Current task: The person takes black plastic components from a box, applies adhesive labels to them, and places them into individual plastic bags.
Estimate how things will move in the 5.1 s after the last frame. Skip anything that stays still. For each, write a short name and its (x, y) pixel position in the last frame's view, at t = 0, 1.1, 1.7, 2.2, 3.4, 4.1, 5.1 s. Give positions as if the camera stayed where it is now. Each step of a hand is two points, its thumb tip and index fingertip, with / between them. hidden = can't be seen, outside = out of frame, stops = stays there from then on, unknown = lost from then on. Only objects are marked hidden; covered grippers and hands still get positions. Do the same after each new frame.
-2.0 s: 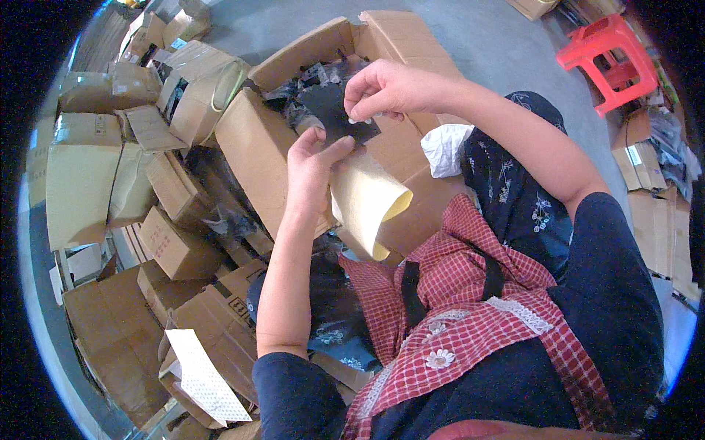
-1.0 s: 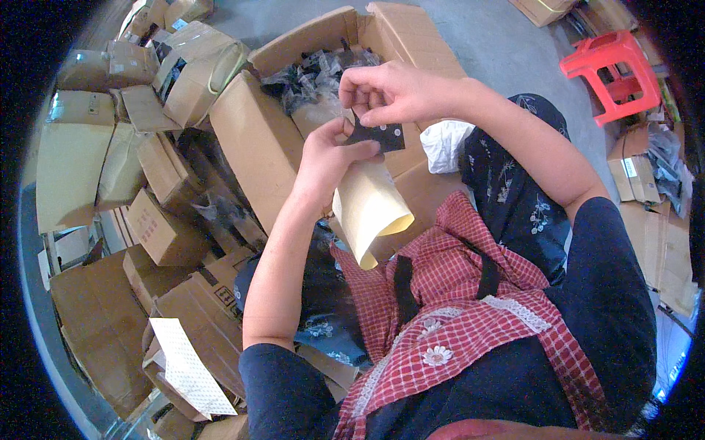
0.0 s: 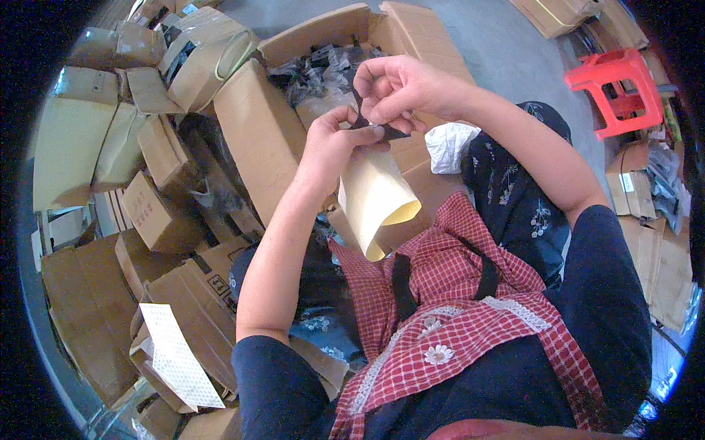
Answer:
stack of black plastic components: (374, 126) (357, 105) (358, 103) (375, 121) (354, 85) (372, 57) (370, 130)
yellow-backed label sheet: (376, 198) (360, 199) (360, 199) (364, 203) (377, 183) (377, 151) (377, 151)
left hand: (381, 131)/(372, 122) (369, 124)/(350, 121) (371, 120)/(347, 120) (380, 129)/(370, 123) (364, 121)/(355, 112) (343, 118)/(346, 98) (337, 103)/(369, 109)
right hand: (374, 118)/(367, 100) (380, 123)/(372, 105) (378, 120)/(373, 99) (375, 110)/(372, 93) (364, 44)/(371, 15) (384, 53)/(364, 44) (383, 114)/(365, 86)

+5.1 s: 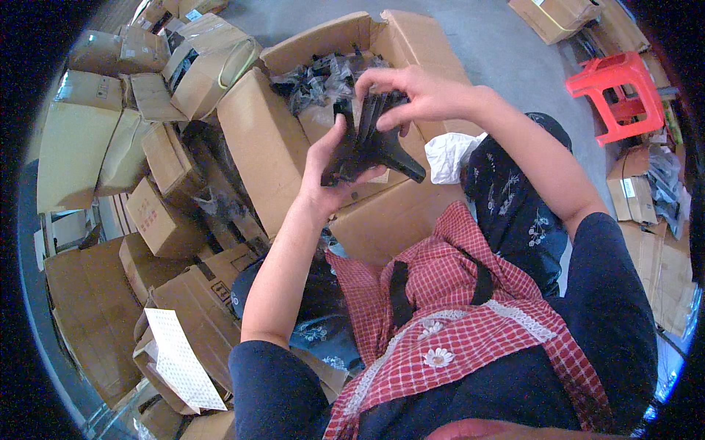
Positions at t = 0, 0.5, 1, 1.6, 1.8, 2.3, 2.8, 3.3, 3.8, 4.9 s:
stack of black plastic components: (369, 143) (336, 110) (334, 106) (336, 105) (348, 113) (377, 152) (365, 134) (341, 133) (345, 126) (393, 23)
left hand: (337, 116)/(369, 121) (288, 101)/(321, 86) (282, 104)/(320, 90) (308, 102)/(333, 99) (314, 105)/(336, 119) (345, 109)/(386, 129) (332, 102)/(372, 118) (305, 99)/(353, 117) (307, 98)/(364, 102) (339, 158)/(334, 146)
right hand: (382, 127)/(364, 99) (372, 86)/(364, 92) (369, 92)/(368, 96) (365, 89)/(360, 96) (382, 88)/(378, 85) (385, 113)/(369, 102) (372, 99)/(371, 89) (396, 166)/(388, 160) (388, 153)/(366, 147) (426, 19)/(432, 14)

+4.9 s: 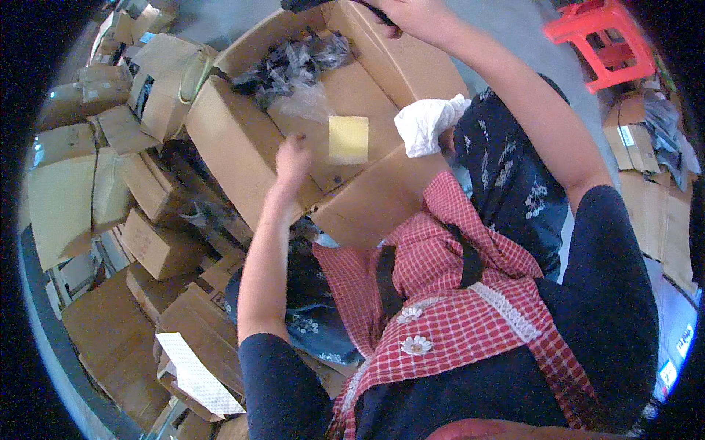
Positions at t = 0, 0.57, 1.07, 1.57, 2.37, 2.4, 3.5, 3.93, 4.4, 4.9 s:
stack of black plastic components: (319, 3) outside outside (294, 48) (291, 54) (290, 53) (267, 69) (268, 94) (268, 126) (293, 134)
clear plastic bag: (305, 104) (284, 112) (249, 100) (252, 126) (282, 101) (281, 101) (282, 128) (283, 149) (290, 162) (290, 146)
left hand: (309, 150)/(303, 138) (284, 101)/(277, 110) (214, 100)/(212, 107) (207, 141)/(212, 139) (239, 123)/(235, 131) (238, 122)/(231, 129) (234, 122)/(244, 133) (229, 115)/(244, 126) (226, 118)/(230, 109) (224, 119)/(226, 115)
right hand: outside outside outside (311, 37)/(314, 33) (292, 76)/(284, 86) (292, 73)/(286, 84) (294, 71)/(294, 52) (292, 92)/(291, 72) (297, 129)/(283, 117) (312, 115)/(303, 107)

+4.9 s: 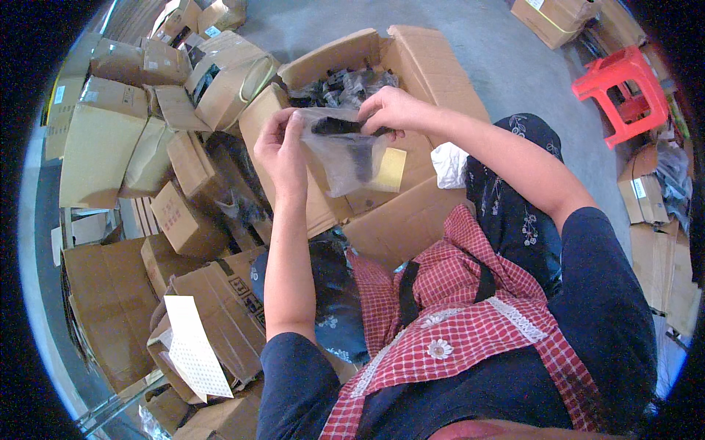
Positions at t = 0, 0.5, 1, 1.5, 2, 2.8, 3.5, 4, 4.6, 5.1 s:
stack of black plastic components: (350, 143) (354, 164) (348, 146) (344, 150) (343, 152) (342, 150) (343, 153) (365, 149) (359, 146) (345, 134)
clear plastic bag: (344, 154) (354, 167) (347, 151) (347, 153) (345, 160) (346, 148) (343, 153) (364, 158) (356, 150) (347, 134)
left hand: (298, 115)/(299, 112) (336, 117)/(332, 107) (330, 122)/(328, 119) (329, 127)/(331, 119) (324, 130)/(328, 117) (326, 128)/(327, 120) (322, 143)/(325, 124) (343, 157)/(348, 133) (328, 148)/(335, 133) (300, 111)/(328, 103)
right hand: (367, 132)/(360, 124) (369, 148)/(359, 146) (357, 124)/(353, 124) (388, 124)/(361, 123) (394, 144)/(365, 140) (373, 124)/(379, 125) (368, 127)/(372, 112) (398, 118)/(390, 118) (363, 108)/(370, 110) (375, 109)/(365, 104)

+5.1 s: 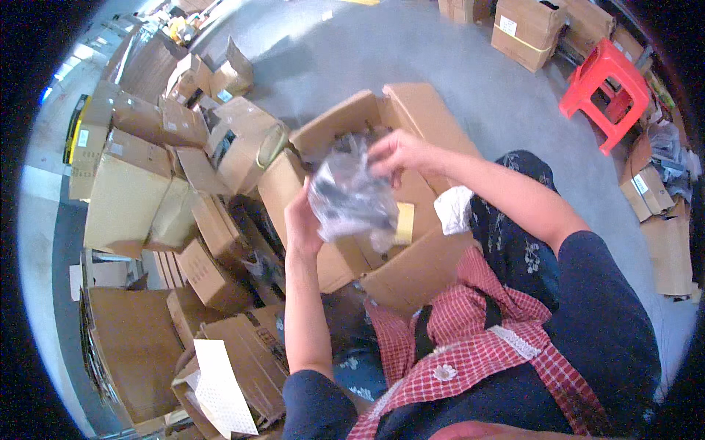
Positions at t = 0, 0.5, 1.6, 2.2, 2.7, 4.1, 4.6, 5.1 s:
stack of black plastic components: (350, 198) (379, 224) (397, 203) (387, 200) (383, 188) (401, 154) (521, 192) hidden
clear plastic bag: (352, 198) (376, 227) (397, 206) (383, 199) (382, 189) (398, 152) (522, 187) (486, 179)
left hand: (310, 181)/(333, 172) (363, 189)/(379, 184) (364, 183)/(376, 184) (375, 195)/(369, 212) (405, 201)/(415, 209) (310, 186)/(315, 191) (359, 213)/(360, 217) (369, 224)/(370, 228)
right hand: (374, 173)/(364, 170) (371, 193)/(362, 175) (381, 177)/(379, 172) (377, 174)/(374, 167) (370, 163)/(365, 157) (395, 116)/(390, 116) (521, 167)/(520, 168) (494, 187)/(494, 186)

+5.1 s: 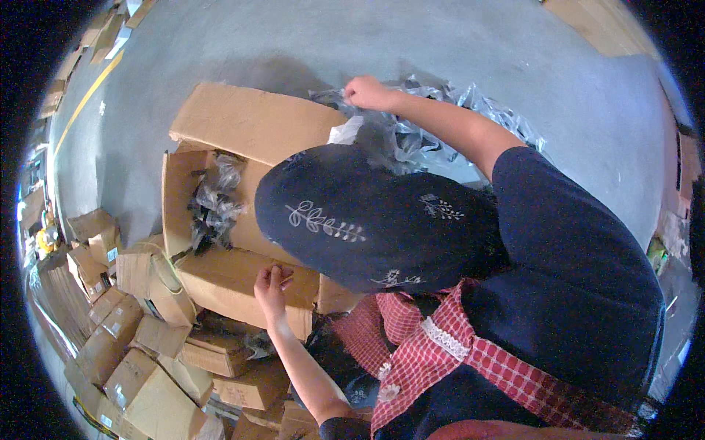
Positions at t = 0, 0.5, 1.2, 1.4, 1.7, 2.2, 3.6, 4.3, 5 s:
clear plastic bag: hidden (235, 214) (268, 179) (252, 209) (257, 237) (234, 251) (239, 204) stops
bunch of black plastic components: hidden hidden (266, 181) (273, 199) (266, 220) (251, 279) (264, 237) (277, 214) (279, 217)
left hand: (274, 268)/(279, 266) (254, 219)/(249, 219) (242, 181)/(251, 186) (247, 206)/(256, 216) (238, 233)/(250, 235) (202, 275)/(207, 278) (266, 336)/(233, 347) (270, 317)/(241, 316) (271, 321)/(247, 322)
right hand: (348, 101)/(349, 98) (355, 107)/(343, 101) (289, 115)/(285, 115) (267, 115)/(265, 111) (186, 153)/(189, 151) (237, 258)/(218, 243) (263, 233)/(249, 231) (282, 210)/(273, 203) (280, 210)/(272, 204)

